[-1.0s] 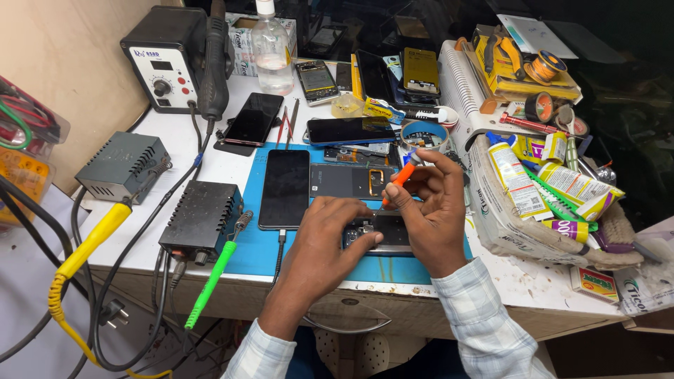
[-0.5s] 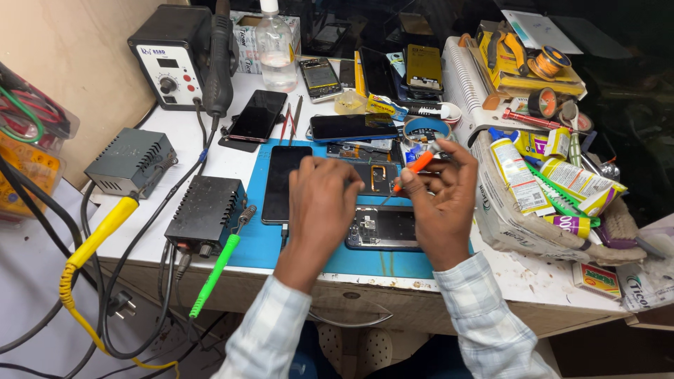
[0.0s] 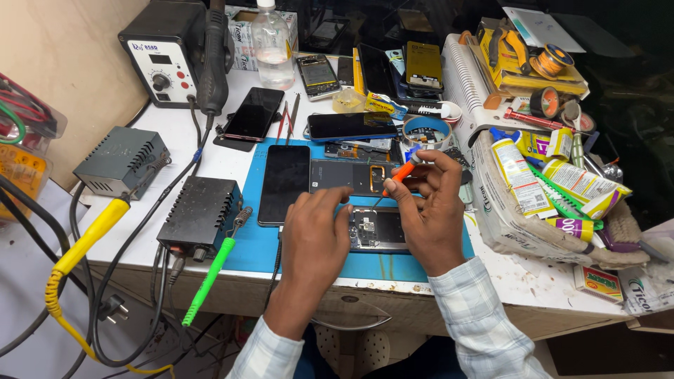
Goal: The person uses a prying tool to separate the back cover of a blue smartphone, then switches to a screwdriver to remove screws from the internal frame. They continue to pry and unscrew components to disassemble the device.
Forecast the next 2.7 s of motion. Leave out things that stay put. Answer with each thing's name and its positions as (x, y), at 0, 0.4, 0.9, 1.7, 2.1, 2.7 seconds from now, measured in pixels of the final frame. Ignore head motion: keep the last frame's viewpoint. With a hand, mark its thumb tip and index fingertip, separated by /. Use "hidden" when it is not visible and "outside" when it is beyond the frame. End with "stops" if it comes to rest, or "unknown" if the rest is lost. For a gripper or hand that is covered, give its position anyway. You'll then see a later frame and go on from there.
orange-handled screwdriver: (399, 176) (398, 175) (372, 166) (361, 173) (358, 170) (364, 173)
right hand: (389, 184)/(420, 153) (387, 184)/(417, 153) (361, 176)/(384, 142) (352, 188)/(367, 150) (353, 186)/(363, 149) (363, 177)/(372, 155)

